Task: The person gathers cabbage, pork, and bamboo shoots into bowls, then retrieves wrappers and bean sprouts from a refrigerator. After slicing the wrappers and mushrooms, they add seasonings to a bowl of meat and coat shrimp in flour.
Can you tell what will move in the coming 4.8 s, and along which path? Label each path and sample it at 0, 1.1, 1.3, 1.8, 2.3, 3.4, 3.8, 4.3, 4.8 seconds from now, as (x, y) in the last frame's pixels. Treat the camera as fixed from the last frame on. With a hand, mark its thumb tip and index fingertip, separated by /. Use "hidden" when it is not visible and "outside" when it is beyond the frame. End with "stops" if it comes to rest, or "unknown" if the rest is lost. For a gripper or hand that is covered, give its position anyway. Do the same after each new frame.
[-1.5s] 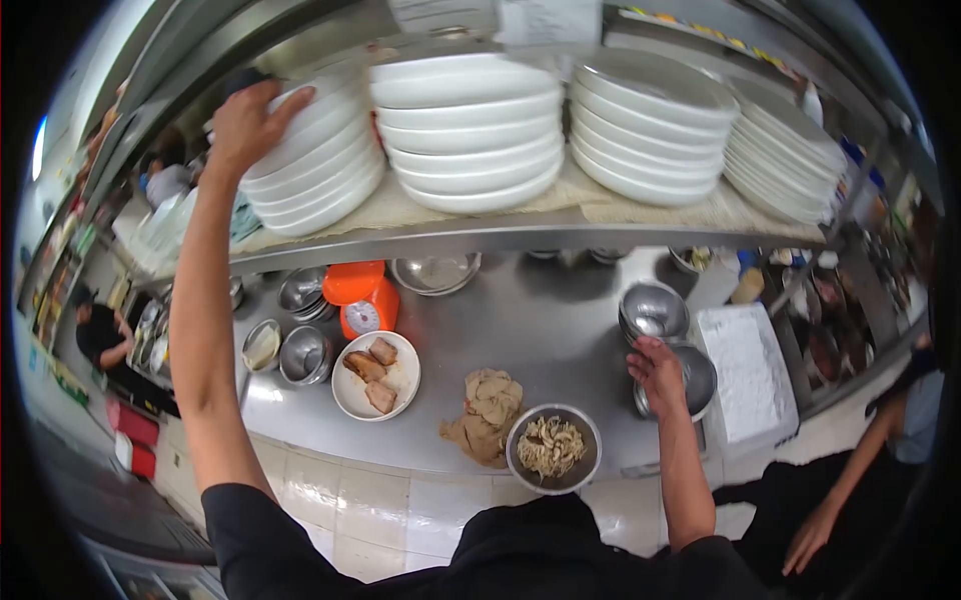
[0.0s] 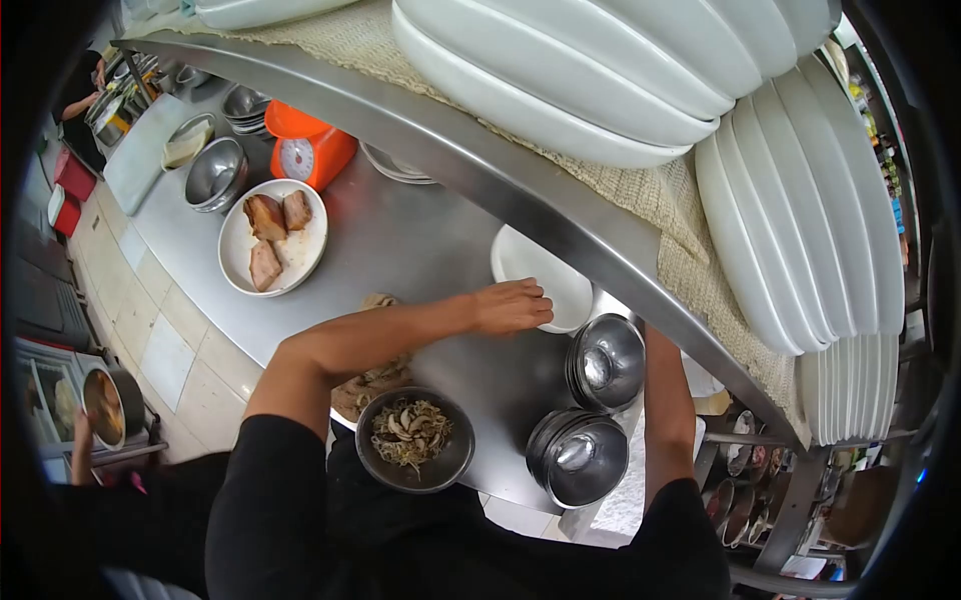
large white plate: (541, 276) (603, 279) stops
small white dish: hidden hidden outside hidden hidden (469, 263) (484, 250) (502, 235) (518, 221)
right hand: (657, 252)/(647, 246) (676, 283)/(670, 276) (659, 343)/(650, 332) (499, 451)/(490, 445) (516, 311)/(518, 309) (583, 237)/(576, 237) (578, 241)/(573, 240) (555, 237)/(556, 236) (470, 431)/(487, 429)

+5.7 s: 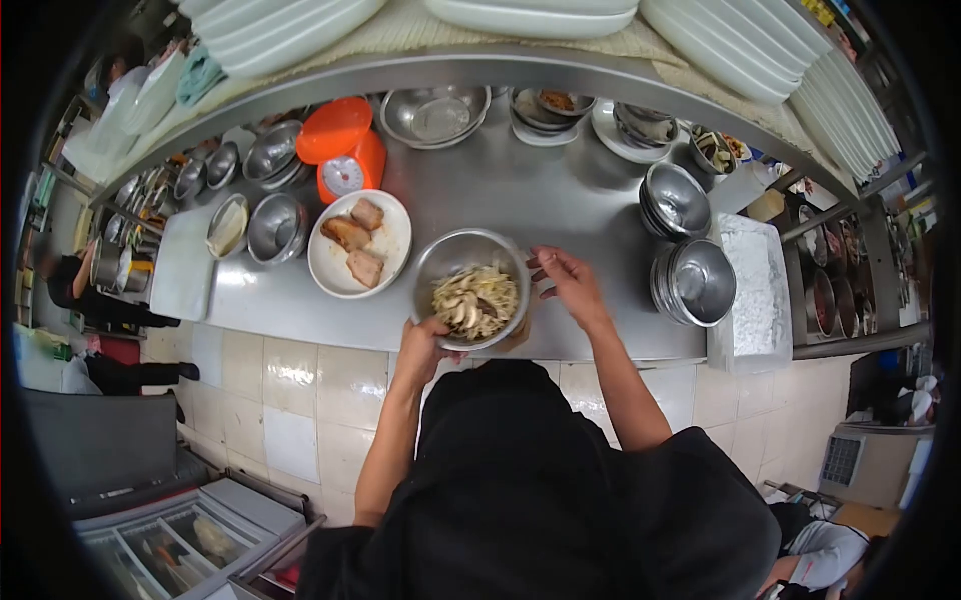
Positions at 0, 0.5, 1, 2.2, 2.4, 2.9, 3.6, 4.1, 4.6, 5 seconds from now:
steel bowl of bean sprouts and mushrooms: (470, 289) (549, 195) (565, 208) stops
brown cloth: (510, 333) (513, 323) (587, 305) (594, 302) (583, 304) (598, 303) (561, 302) (616, 318) stops
steel bowl of white wrappers: (228, 226) (228, 226) (228, 226) (228, 226) (229, 225) (226, 230) (226, 236) (411, 206) (483, 177) (483, 177)
left hand: (445, 319)/(454, 307) (532, 221)/(526, 213) (423, 213)/(432, 218) (138, 181)/(137, 194) (211, 245)/(210, 253) (223, 248)/(229, 243) (216, 271)/(222, 276) (383, 233)/(387, 232) (357, 210)/(353, 215) (266, 256)/(253, 260)
right hand: (528, 266)/(529, 252) (500, 314)/(504, 287) (584, 300)/(605, 281) (590, 293)/(616, 285) (588, 278)/(612, 280) (587, 233)/(583, 244) (523, 273)/(532, 249) (585, 313)/(591, 294) (514, 266)/(516, 253) (276, 212)/(276, 198)

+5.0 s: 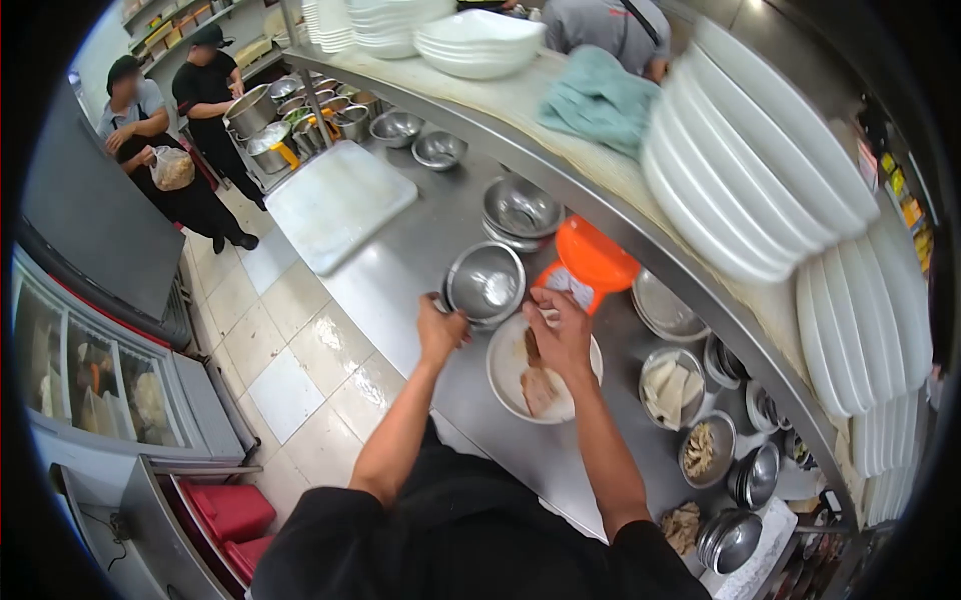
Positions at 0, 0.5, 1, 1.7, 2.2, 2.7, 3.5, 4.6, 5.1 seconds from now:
empty steel bowl: (522, 206) (518, 196) (405, 192) (393, 237) stops
perforated steel colander: hidden (506, 151) hidden hidden (380, 143) (349, 140) (356, 123) (305, 136) (314, 128)
steel mixing bowl: hidden hidden hidden hidden hidden (438, 166) (415, 201) (375, 223) (383, 226)
sliced raw meat: hidden (499, 147) hidden hidden (384, 162) (351, 156) (374, 142) (358, 199) (381, 228)
left hand: (461, 307)/(439, 294) (350, 345)/(351, 341) (352, 221)/(357, 237) (376, 239)/(376, 242) (344, 160)/(346, 172) (324, 164)/(327, 159) (333, 139)/(335, 134) (310, 177)/(296, 180) (314, 175)/(303, 181)
right hand: (531, 306)/(538, 289) (511, 226)/(522, 220) (398, 228)/(404, 226) (529, 180)/(537, 168) (400, 197)/(394, 187) (448, 144)/(462, 144) (427, 216)/(431, 225) (377, 237)/(400, 227) (390, 241)/(411, 231)

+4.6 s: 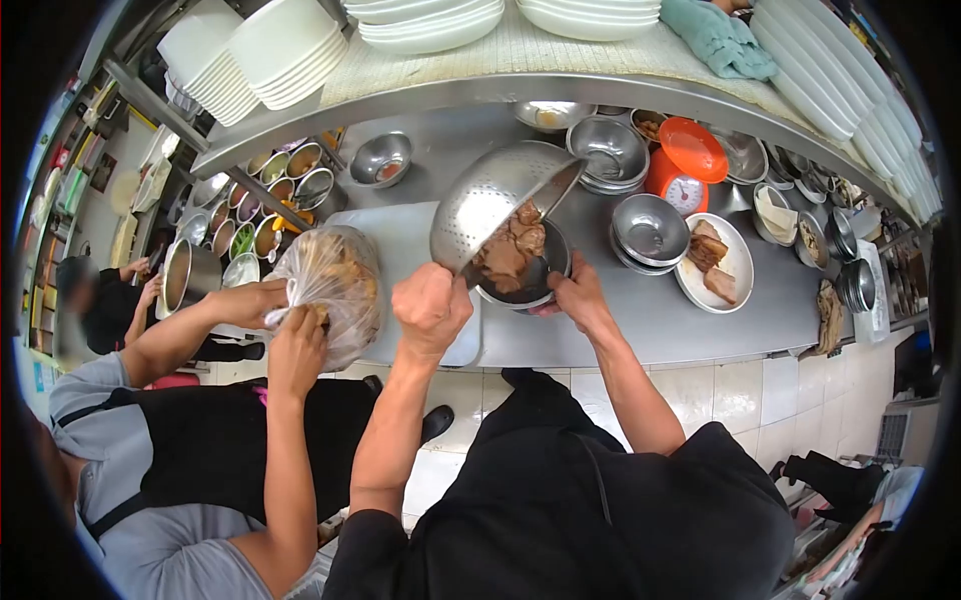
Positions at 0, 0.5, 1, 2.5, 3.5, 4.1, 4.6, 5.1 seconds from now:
perforated steel colander: (499, 206) (521, 172) (513, 133) (456, 277) hidden hidden hidden hidden
steel mixing bowl: (524, 265) (533, 261) (575, 269) (398, 574) (267, 538) (247, 524) (200, 455) (181, 431)
sliced raw meat: (510, 252) (528, 265) (569, 274) (402, 575) (270, 539) (250, 526) (201, 456) (182, 431)
left hand: (447, 273)/(441, 290) (447, 266)/(445, 284) (487, 135)/(481, 135) (404, 593)/(396, 589) (275, 558)/(268, 556) (249, 537)/(247, 537) (199, 467)/(196, 467) (177, 446)/(174, 435)
right hand: (552, 275)/(552, 249) (565, 269)/(563, 244) (605, 290)/(602, 260) (377, 550)/(385, 538) (325, 537)/(327, 527) (248, 491)/(250, 482) (169, 399)/(171, 390) (132, 355)/(134, 348)

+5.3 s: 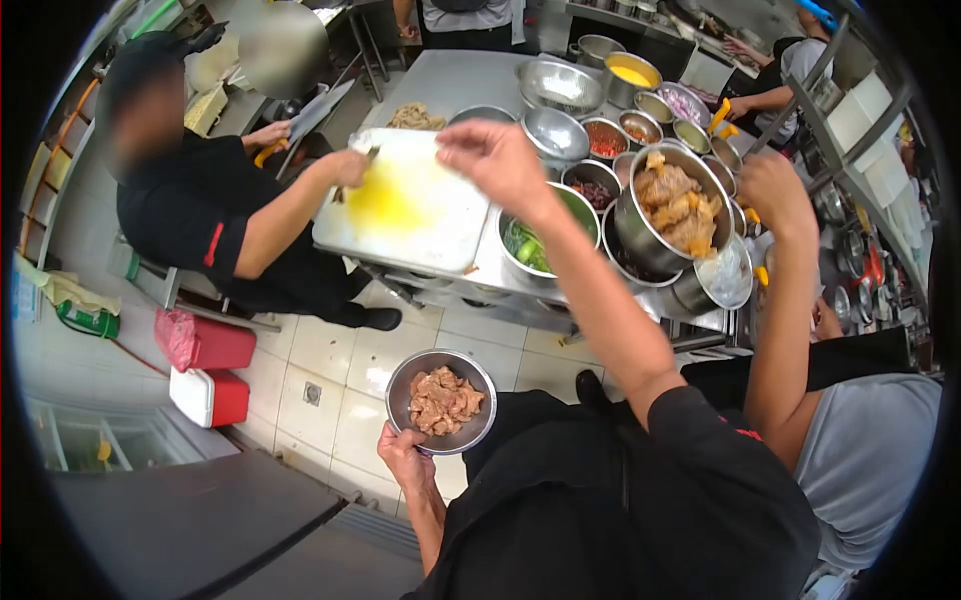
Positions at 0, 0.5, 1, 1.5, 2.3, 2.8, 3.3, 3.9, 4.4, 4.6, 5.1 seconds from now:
steel mixing bowl: (441, 400) (440, 212) (513, 111) (566, 99) (538, 103) (534, 147) (545, 145) (617, 122) (637, 115) (641, 114) (663, 111)
sliced raw meat: (444, 400) (446, 211) (516, 113) (566, 100) (540, 105) (533, 145) (545, 145) (616, 124) (639, 117) (641, 116) (663, 114)
thin pale vegetable strips: hidden hidden hidden hidden (649, 159) (645, 154) (640, 148) (621, 124) (642, 118) (644, 116) (667, 114)
white scallion pieces: hidden hidden hidden hidden hidden hidden hidden hidden hidden (684, 148) (654, 117)
left hand: (418, 431)/(409, 413) (404, 234)/(402, 214) (486, 119)/(486, 107) (540, 102)/(538, 95) (510, 106)/(509, 96) (501, 154)/(492, 147) (517, 154)/(508, 147) (589, 123)/(583, 116) (615, 114)/(612, 108) (619, 111)/(617, 106) (641, 109)/(635, 104)
right hand: (444, 151)/(446, 140) (652, 75)/(647, 71) (674, 133)/(669, 128) (669, 115)/(665, 113) (656, 151)/(651, 148) (642, 185)/(643, 188) (654, 150)/(652, 151) (665, 93)/(662, 90) (679, 148)/(677, 145) (685, 148)/(683, 142) (699, 110)/(700, 114)

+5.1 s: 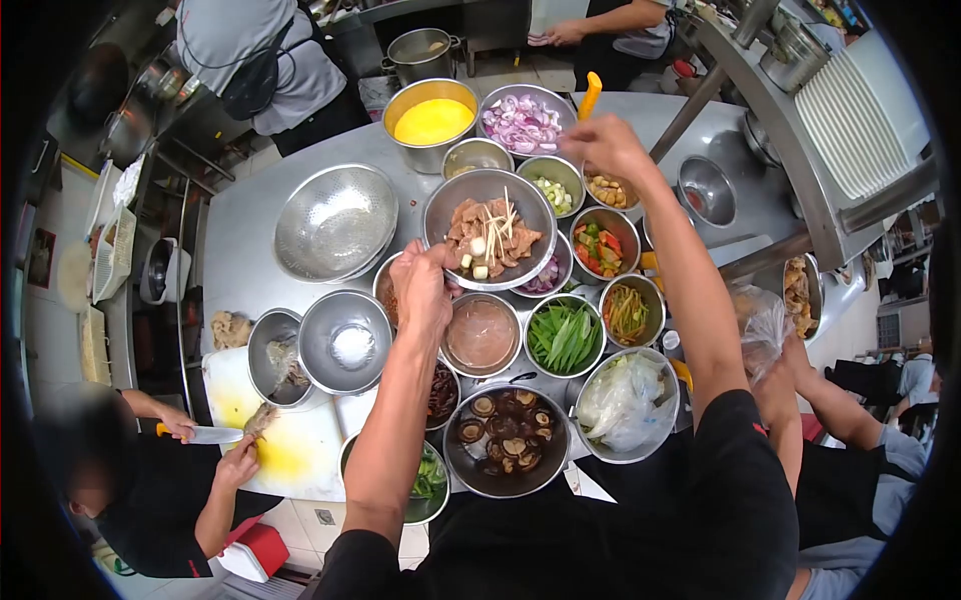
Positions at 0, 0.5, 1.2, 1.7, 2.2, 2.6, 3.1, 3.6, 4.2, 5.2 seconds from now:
steel mixing bowl: (490, 229) (360, 250) (390, 290) (499, 444) (601, 569) (698, 599) (759, 551) (784, 540) (776, 538) (695, 588)
sliced raw meat: (491, 237) (365, 255) (394, 294) (502, 448) (599, 569) outside (758, 552) (783, 541) (773, 539) (693, 586)
thin pale vegetable strips: (499, 231) (369, 249) (399, 291) (506, 455) (595, 574) outside (756, 555) (781, 544) hidden hidden
white scallion pieces: (476, 258) (342, 282) (369, 314) (462, 450) (588, 561) (694, 595) (757, 547) (781, 537) (769, 542) (686, 588)
yellow ginger slices: hidden (599, 182) (516, 181) (506, 438) (607, 569) outside (762, 552) (786, 540) (770, 542) hidden
left hand: (449, 252)/(434, 252) (326, 284)/(314, 281) (355, 319)/(345, 317) (445, 452)/(449, 435) (601, 572)/(600, 570) (696, 590)/(699, 588) (757, 544)/(759, 542) (782, 534)/(784, 532) (768, 540)/(767, 541) (678, 593)/(676, 595)
right hand: (564, 153)/(569, 147) (605, 180)/(608, 177) (506, 191)/(500, 180) (599, 474)/(598, 473) (633, 560)/(617, 547) outside outside (778, 559)/(790, 553) (773, 539)/(780, 533) (684, 598)/(687, 592)

